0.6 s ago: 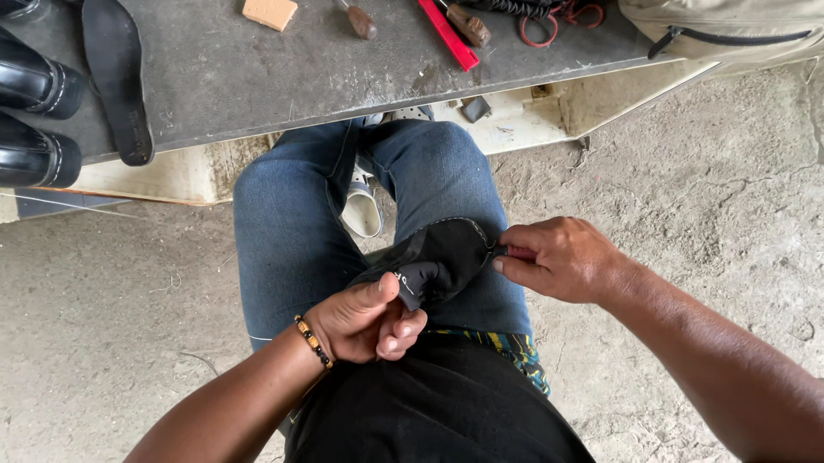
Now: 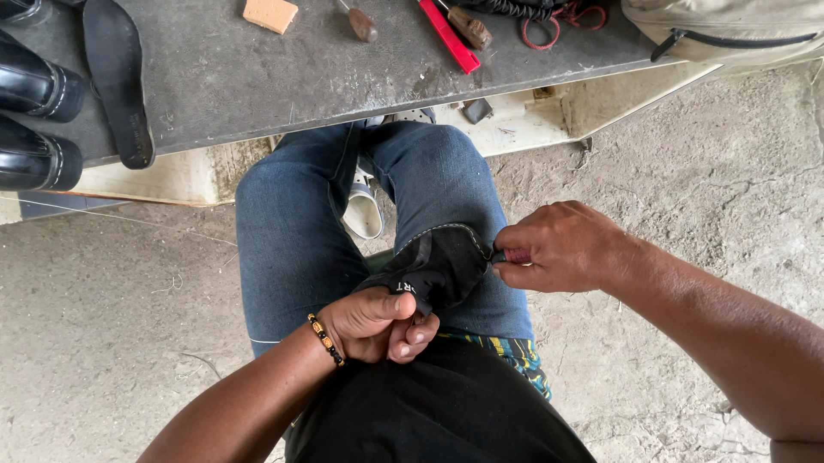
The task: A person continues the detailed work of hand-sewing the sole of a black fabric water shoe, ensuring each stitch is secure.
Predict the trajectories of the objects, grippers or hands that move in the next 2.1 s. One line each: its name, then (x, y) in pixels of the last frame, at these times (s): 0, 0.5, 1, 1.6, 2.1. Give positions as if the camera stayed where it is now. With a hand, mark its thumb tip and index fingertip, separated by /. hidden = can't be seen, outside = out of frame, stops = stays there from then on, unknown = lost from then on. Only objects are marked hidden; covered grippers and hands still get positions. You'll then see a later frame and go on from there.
dark-handled stitching awl: (506, 257) (507, 259) (503, 251) (505, 241) (526, 237)
white sewing thread: (265, 342) (265, 342) (265, 342) (285, 328) (284, 327)
left hand: (411, 301)/(413, 333) (411, 307)/(411, 337) (395, 306)/(389, 333) (392, 307)/(394, 301) (397, 296)/(403, 275)
right hand: (500, 263)/(524, 266) (502, 261)/(526, 261) (489, 256)/(513, 251) (485, 255)/(514, 240) (483, 257)/(525, 235)

